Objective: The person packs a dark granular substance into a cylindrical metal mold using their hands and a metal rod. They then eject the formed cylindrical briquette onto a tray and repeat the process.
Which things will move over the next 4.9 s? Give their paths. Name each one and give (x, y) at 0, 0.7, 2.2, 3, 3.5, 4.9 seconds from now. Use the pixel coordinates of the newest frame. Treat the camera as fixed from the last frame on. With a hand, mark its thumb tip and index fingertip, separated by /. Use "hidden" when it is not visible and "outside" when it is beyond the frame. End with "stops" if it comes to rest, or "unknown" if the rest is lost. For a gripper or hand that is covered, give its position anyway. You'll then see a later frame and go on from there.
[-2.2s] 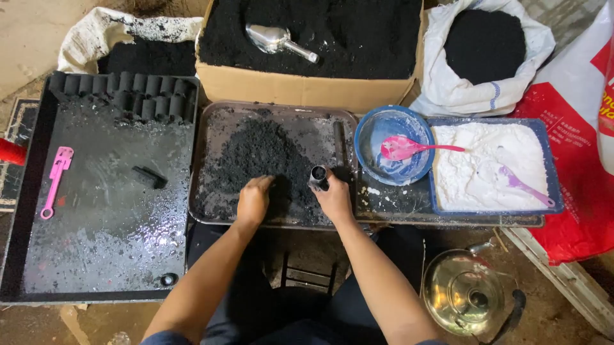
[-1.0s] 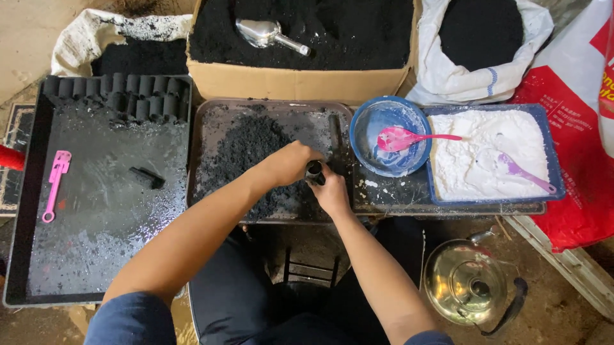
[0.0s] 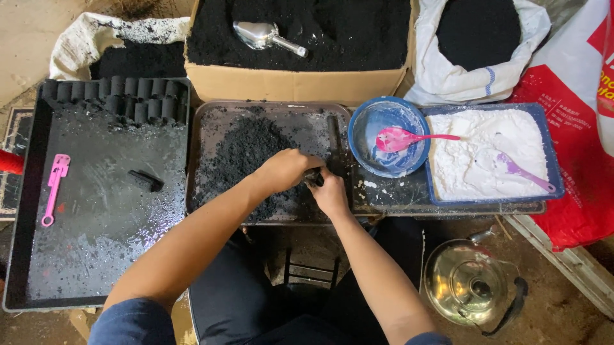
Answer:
left hand: (303, 167)/(323, 164) (313, 171)/(314, 157) (303, 170)/(314, 163) (303, 174)/(318, 155) (289, 189)/(296, 161) (311, 189)/(307, 164)
right hand: (310, 181)/(316, 172) (306, 179)/(315, 164) (305, 179)/(312, 166) (307, 177)/(313, 166) (306, 182)/(311, 167) (308, 167)/(322, 158)

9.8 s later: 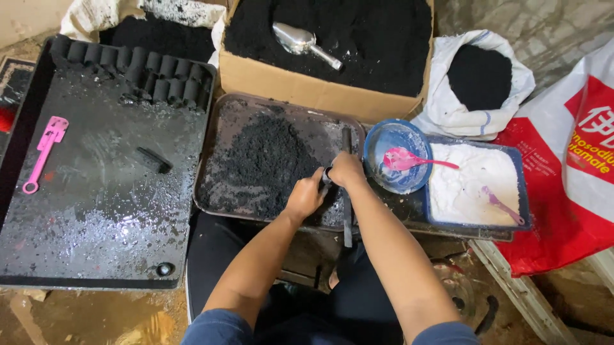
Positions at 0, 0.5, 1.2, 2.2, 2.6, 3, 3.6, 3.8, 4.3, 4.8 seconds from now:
left hand: (324, 191)/(321, 170) (322, 193)/(321, 170) (261, 185)/(251, 161) (272, 193)/(274, 184) (274, 198)/(280, 185) (276, 187)/(282, 182) (331, 172)/(341, 170) (333, 176)/(343, 176) (330, 176)/(341, 175) (338, 178)/(344, 179)
right hand: (331, 173)/(335, 163) (325, 188)/(329, 168) (326, 186)/(331, 170) (325, 186)/(330, 177) (323, 187)/(330, 178) (323, 183)/(330, 175) (327, 182)/(332, 173) (327, 187)/(329, 185) stops

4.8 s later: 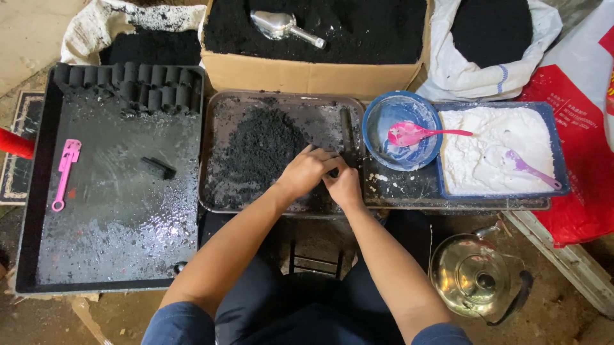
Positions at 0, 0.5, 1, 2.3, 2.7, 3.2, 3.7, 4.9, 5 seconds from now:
left hand: (330, 166)/(336, 165) (328, 172)/(337, 158) (290, 181)/(297, 161) (305, 162)/(315, 159) (328, 160)/(336, 157) (325, 159)/(341, 151) (323, 167)/(328, 162) (301, 191)/(308, 175) (300, 189)/(307, 180)
right hand: (324, 172)/(330, 170) (325, 174)/(332, 158) (323, 171)/(329, 156) (322, 172)/(329, 155) (322, 173)/(329, 165) (323, 170)/(331, 167) (323, 169)/(332, 157) stops

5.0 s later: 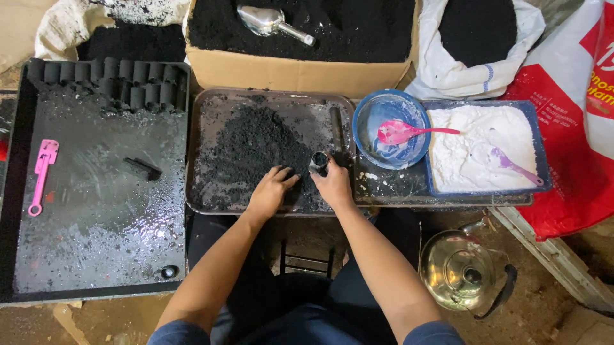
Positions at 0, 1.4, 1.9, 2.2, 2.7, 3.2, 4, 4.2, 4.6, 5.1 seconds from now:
left hand: (290, 189)/(297, 179) (312, 154)/(321, 153) (312, 157)/(325, 153) (301, 153)/(317, 141) (285, 193)/(291, 183) (289, 171)/(301, 168) (318, 155)/(325, 160) (317, 154)/(329, 157) (318, 152)/(330, 156) (306, 152)/(324, 144)

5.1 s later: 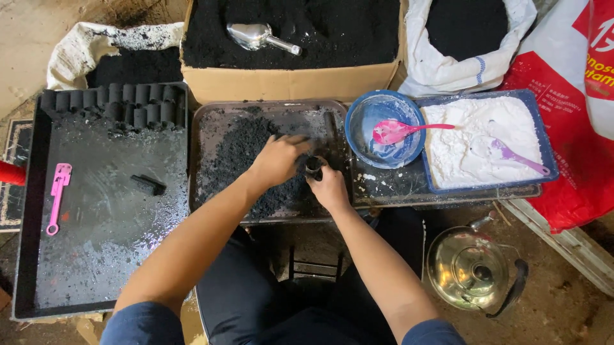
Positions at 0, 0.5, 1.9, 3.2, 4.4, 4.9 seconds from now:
long dark metal rod: (333, 149) (333, 149) (333, 149) (333, 149) (343, 173) (345, 163)
left hand: (298, 157)/(315, 148) (313, 180)/(311, 155) stops
right hand: (309, 176)/(315, 163) (318, 183)/(320, 175) (308, 169)/(323, 155) (317, 156)/(322, 152) (347, 175)/(332, 173) (345, 171)/(332, 154)

